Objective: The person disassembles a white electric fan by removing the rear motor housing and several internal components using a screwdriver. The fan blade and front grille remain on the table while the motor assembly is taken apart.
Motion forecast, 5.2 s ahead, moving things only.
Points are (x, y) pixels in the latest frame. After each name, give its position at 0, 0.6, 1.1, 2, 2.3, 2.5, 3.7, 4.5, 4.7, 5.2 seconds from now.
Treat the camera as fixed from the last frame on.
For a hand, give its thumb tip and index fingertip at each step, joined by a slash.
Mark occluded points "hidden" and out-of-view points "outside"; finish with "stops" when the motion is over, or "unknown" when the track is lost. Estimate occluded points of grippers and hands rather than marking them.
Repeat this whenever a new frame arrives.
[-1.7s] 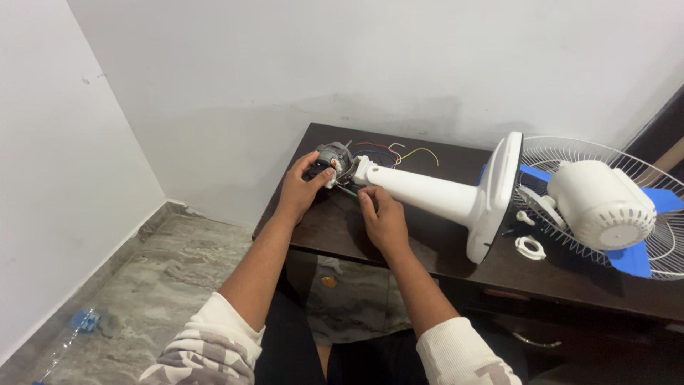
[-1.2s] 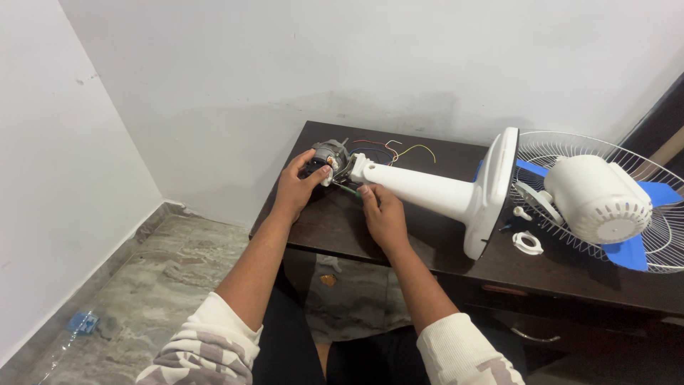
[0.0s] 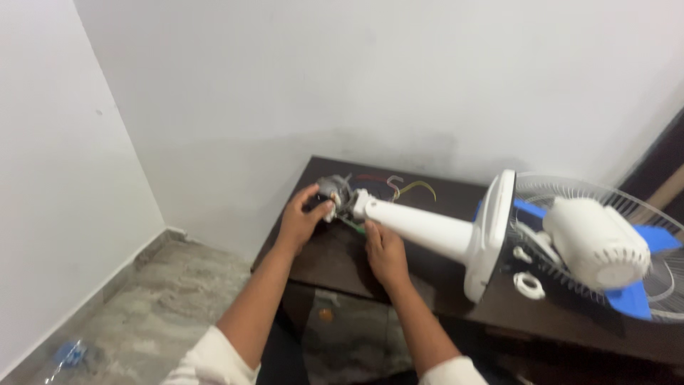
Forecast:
green-handled screwdriver: (360, 228) (358, 228) (358, 223) (359, 223) (356, 225) (356, 226) (353, 227) (354, 225) (352, 225) (347, 234)
right hand: (368, 223)/(360, 234) (363, 228)/(363, 226) (359, 229)/(361, 220) (359, 226)/(363, 220) (358, 227)/(363, 225) (357, 227)/(362, 223) (356, 226)/(359, 228) (358, 225)/(364, 227) (354, 233)/(358, 226) (346, 239)/(347, 231)

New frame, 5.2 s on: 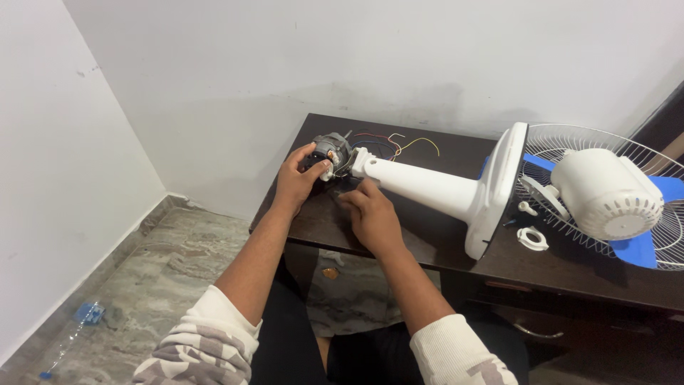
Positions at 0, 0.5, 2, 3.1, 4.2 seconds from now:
green-handled screwdriver: (346, 196) (356, 185) (359, 189) (359, 191) (354, 191)
right hand: (345, 201)/(346, 193) (359, 185)/(367, 185) (361, 188)/(367, 190) (363, 188)/(367, 192) (356, 190)/(359, 191)

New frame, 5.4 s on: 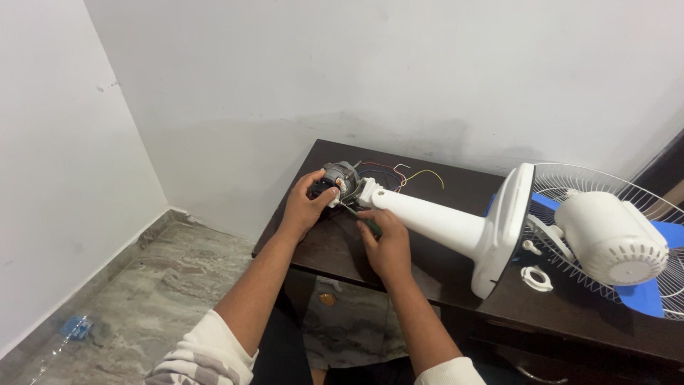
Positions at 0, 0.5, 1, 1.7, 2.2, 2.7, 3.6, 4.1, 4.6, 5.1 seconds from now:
left hand: (335, 191)/(324, 173) (335, 190)/(323, 172) (337, 199)/(329, 172) (345, 208)/(339, 200) (340, 209)/(345, 197) stops
right hand: (359, 222)/(363, 215) (358, 221)/(360, 212) (364, 221)/(365, 210) (365, 220)/(367, 211) (360, 221)/(365, 211) (362, 214)/(363, 213) (369, 211)/(365, 223) (371, 210)/(371, 215) (364, 216)/(365, 216) (360, 220)/(364, 216)

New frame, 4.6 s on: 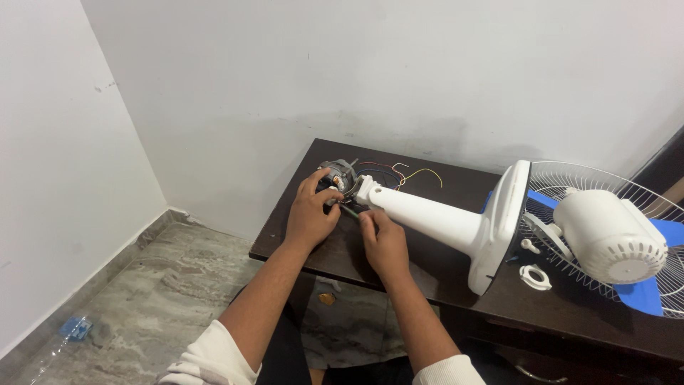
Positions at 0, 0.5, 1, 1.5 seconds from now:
green-handled screwdriver: (358, 216) (359, 217) (364, 217) (387, 218)
left hand: (336, 207)/(339, 200) (337, 207)/(340, 199) (343, 206)/(344, 200) (347, 224)/(360, 216)
right hand: (362, 215)/(363, 215) (358, 219)/(362, 215) (364, 217)/(369, 214) (382, 211)/(385, 210)

